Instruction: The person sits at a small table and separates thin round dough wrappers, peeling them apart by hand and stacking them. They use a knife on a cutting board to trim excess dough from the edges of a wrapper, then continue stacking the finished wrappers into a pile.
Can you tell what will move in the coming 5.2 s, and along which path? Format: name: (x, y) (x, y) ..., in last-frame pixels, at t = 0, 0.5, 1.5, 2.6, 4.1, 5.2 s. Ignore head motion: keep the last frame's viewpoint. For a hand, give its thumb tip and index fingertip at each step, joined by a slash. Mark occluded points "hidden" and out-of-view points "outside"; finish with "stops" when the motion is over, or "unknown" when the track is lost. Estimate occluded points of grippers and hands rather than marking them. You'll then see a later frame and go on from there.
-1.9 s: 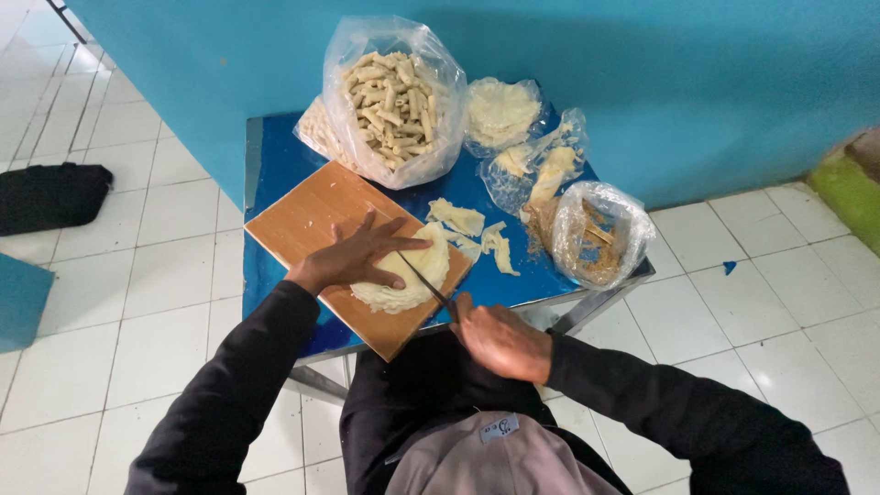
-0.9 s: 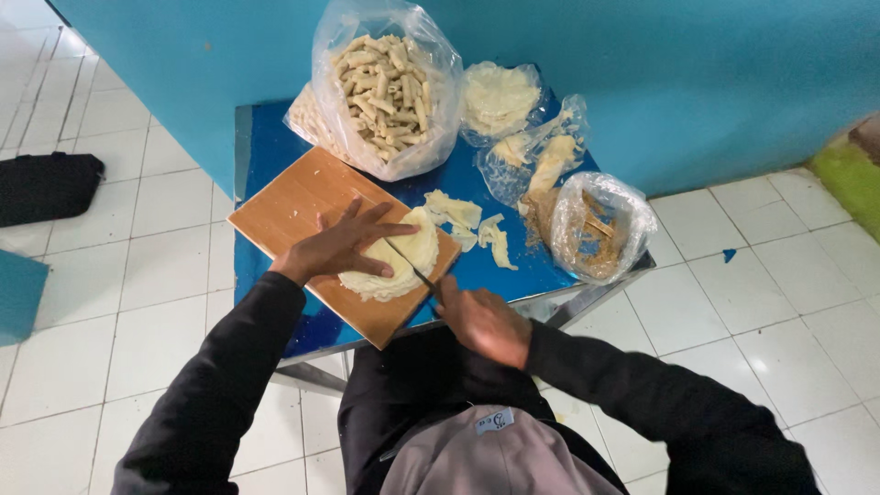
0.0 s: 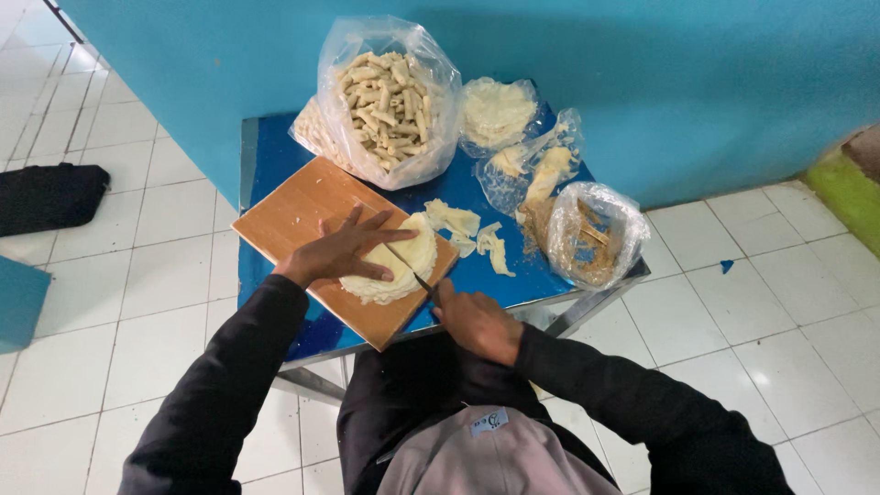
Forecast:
knife with wooden handle: (430, 290) (504, 339) (321, 235) (304, 238) stops
small stack of dough wrappers: (393, 263) (402, 265) (383, 281) (444, 233) (496, 224) (496, 224)
large stack of round dough wrappers: (496, 111) (496, 111) (496, 111) (496, 111) (520, 102) (494, 130)
clear plastic wrapper bag: (500, 118) (500, 118) (500, 118) (500, 118) (523, 96) (516, 41)
left hand: (397, 285)/(412, 233) (404, 278)/(391, 224) (386, 279)/(372, 263) (407, 215)/(424, 213) (504, 74)/(511, 62) (491, 7)/(501, 4)
right hand: (437, 312)/(449, 300) (539, 367)/(547, 338) (369, 232)/(353, 217) (446, 222)/(435, 211) (492, 126)/(483, 118) (479, 126)/(484, 85)

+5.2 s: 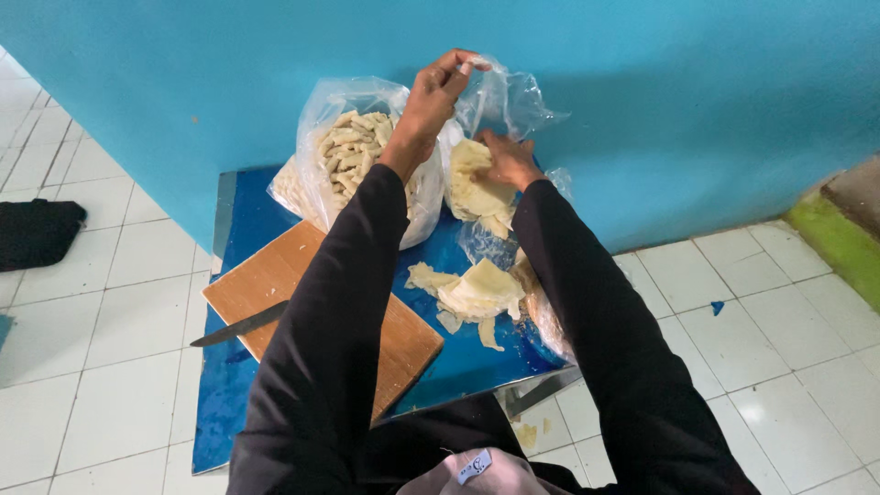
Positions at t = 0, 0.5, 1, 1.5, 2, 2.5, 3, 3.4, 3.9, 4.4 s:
small stack of dough wrappers: (484, 292) (484, 292) (484, 292) (478, 278) (475, 291) (404, 288) (494, 150) (495, 147) (495, 143) (486, 143)
large stack of round dough wrappers: (480, 183) (494, 184) (359, 312) (370, 353) stops
clear plastic wrapper bag: (500, 103) (435, 86) (243, 134) (320, 171) (326, 280) (422, 239) (533, 140) (522, 136) (518, 151) (516, 143)
left hand: (475, 71)/(484, 68) (397, 89)/(389, 81) (154, 53)/(168, 74) (205, 120)/(238, 131) (259, 206)/(256, 211) (402, 219)/(393, 200) (490, 135)/(495, 110) (485, 149)/(507, 110) (503, 177)/(521, 137) (499, 164)/(499, 121)
right hand: (465, 179)/(470, 139) (497, 171)/(497, 142) (370, 349)/(365, 325) (481, 283)/(452, 248) (478, 296)/(469, 263) (405, 282)/(396, 250) (484, 145)/(488, 136) (456, 147)/(471, 126) (494, 193)/(492, 179) (502, 184)/(499, 167)

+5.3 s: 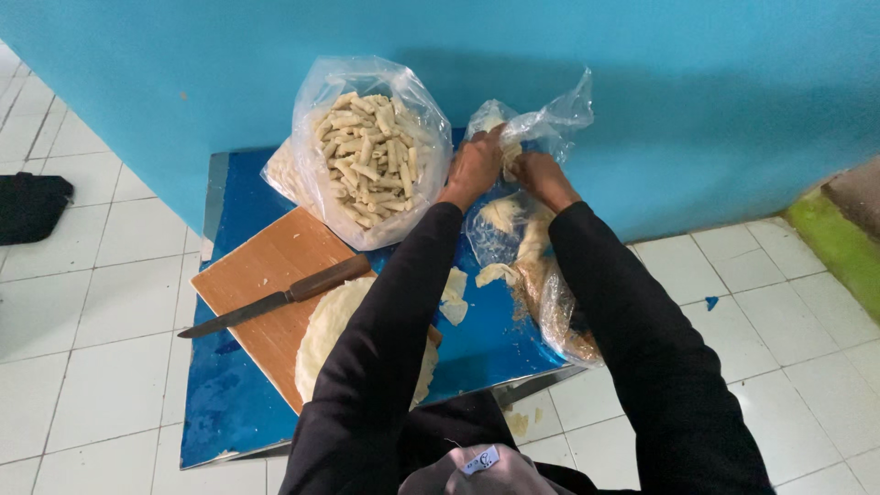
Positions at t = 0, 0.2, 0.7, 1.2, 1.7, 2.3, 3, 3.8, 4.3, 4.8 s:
small stack of dough wrappers: (498, 135) (496, 134) (485, 149) stops
large stack of round dough wrappers: (363, 346) (363, 346) (363, 346) (363, 346) (363, 346) (376, 330) (372, 337) (441, 258) (495, 256) (452, 285)
clear plastic wrapper bag: (529, 127) (528, 142) (499, 153) (491, 154) (486, 164) stops
torn dough scrap: (454, 286) (454, 286) (454, 286) (454, 286) (436, 281) (437, 304) stops
thin round dough wrapper: hidden hidden hidden hidden hidden hidden hidden (391, 373) (321, 310) (341, 383)
left hand: (506, 142)/(510, 107) (506, 170)/(527, 126) (493, 177)/(496, 169) (487, 195)/(499, 167) (343, 325)/(315, 278) (351, 338)/(323, 308) (313, 305)/(340, 302) (377, 339)/(358, 314) (341, 315)/(345, 301) (363, 350)/(357, 319)
right hand: (499, 168)/(501, 164) (487, 190)/(490, 180) (477, 195)/(476, 193) (506, 190)/(501, 184) (453, 259)/(439, 249) (476, 250)/(467, 247) (360, 410)/(355, 316) (469, 267)/(459, 236) (524, 268)/(515, 239) (491, 287)/(475, 272)

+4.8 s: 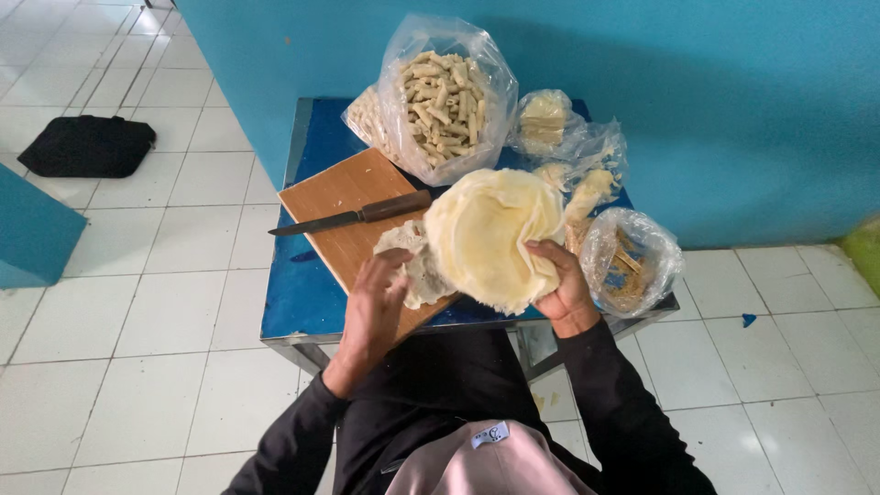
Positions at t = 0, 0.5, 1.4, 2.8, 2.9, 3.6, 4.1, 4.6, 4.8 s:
large stack of round dough wrappers: (496, 238) (414, 265) (402, 273) (360, 334) (306, 342) (268, 338) (271, 335) (280, 329) (302, 315)
thin round dough wrapper: (414, 264) hidden hidden (432, 281) (432, 281) (432, 281) hidden hidden hidden
thin round dough wrapper: hidden hidden (414, 293) (379, 226) (397, 248) (454, 244) (422, 270) (411, 264) (414, 264)
left hand: (416, 274)/(410, 252) (356, 282)/(393, 252) (354, 289)/(386, 257) (334, 353)/(347, 324) (285, 371)/(290, 332) (237, 373)/(239, 330) (240, 368)/(241, 327) (249, 362)/(252, 320) (260, 345)/(271, 306)
right hand: (533, 244)/(519, 232) (453, 248)/(461, 198) (456, 270)/(441, 241) (424, 193)/(407, 183) (430, 213)/(415, 203) (455, 230)/(430, 221) (394, 273)/(396, 282) (408, 260)/(389, 253) (409, 302)/(390, 257)

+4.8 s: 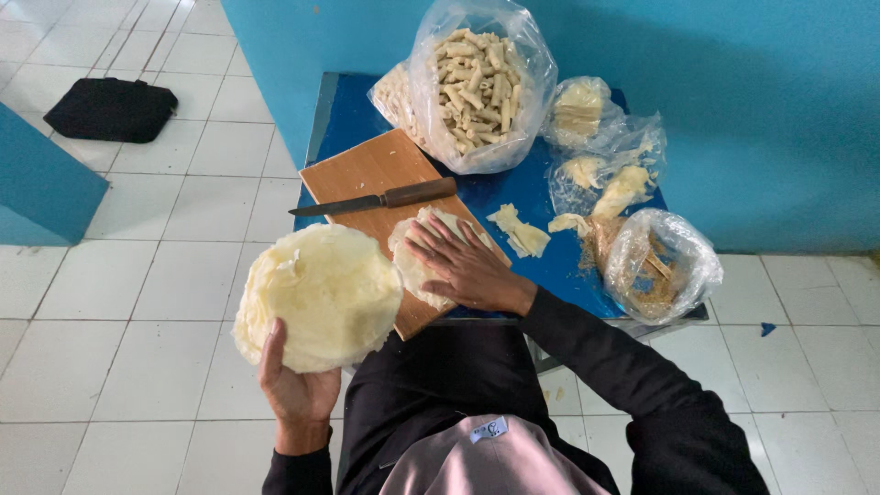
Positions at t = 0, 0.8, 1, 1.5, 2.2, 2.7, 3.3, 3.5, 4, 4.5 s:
large stack of round dough wrappers: (319, 298) (374, 264) (377, 265) (391, 269) (402, 283) (412, 307) (311, 344) (281, 348) (198, 352) (212, 338)
thin round dough wrapper: (437, 256) (467, 252) (467, 252) (467, 252) (467, 252) (467, 252) (467, 252) (467, 252) (467, 252) hidden
thin round dough wrapper: hidden hidden hidden hidden (441, 296) (473, 293) (547, 252) (561, 237) (533, 193) (442, 250)
left hand: (275, 324)/(288, 286) (362, 290)/(371, 262) (378, 291)/(378, 264) (397, 306)/(392, 278) (413, 319)/(409, 294) (413, 322)/(400, 285) (306, 364)/(300, 319) (272, 374)/(259, 326) (182, 386)/(177, 346) (190, 371)/(191, 327)
right hand: (424, 290)/(408, 243) (398, 281)/(396, 271) (406, 284)/(395, 273) (424, 294)/(412, 290) (414, 334)/(413, 281) (470, 264)/(454, 276) (554, 201)/(539, 212) (558, 190)/(545, 201) (559, 184)/(542, 187) (437, 294)/(423, 263)

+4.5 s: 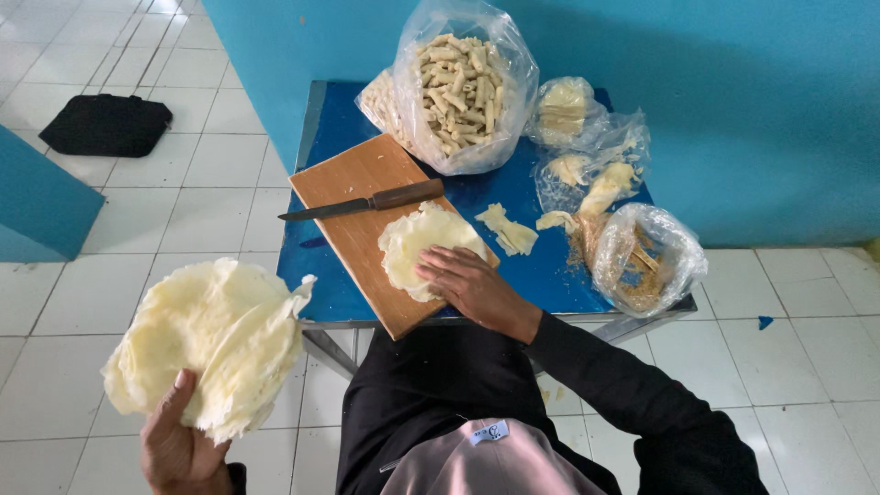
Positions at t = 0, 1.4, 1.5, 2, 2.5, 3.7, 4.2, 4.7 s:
large stack of round dough wrappers: (206, 345) (308, 253) (300, 256) (376, 256) (376, 255) (387, 236) (417, 262) (428, 274)
thin round dough wrapper: hidden (493, 243) (493, 242) (472, 236) (457, 240) hidden hidden hidden
left hand: (185, 379)/(185, 336) (323, 273)/(293, 244) (312, 275)/(289, 247) (358, 274)/(368, 250) (354, 272)/(360, 246) (336, 266)/(368, 226) (403, 282)/(419, 255) (423, 304)/(429, 278)
right hand: (430, 295)/(415, 265) (480, 228)/(482, 229) (483, 231)/(483, 229) (495, 219)/(478, 209) (479, 232)/(460, 227) (436, 252)/(437, 223) (435, 281)/(441, 278) (447, 289)/(450, 288)

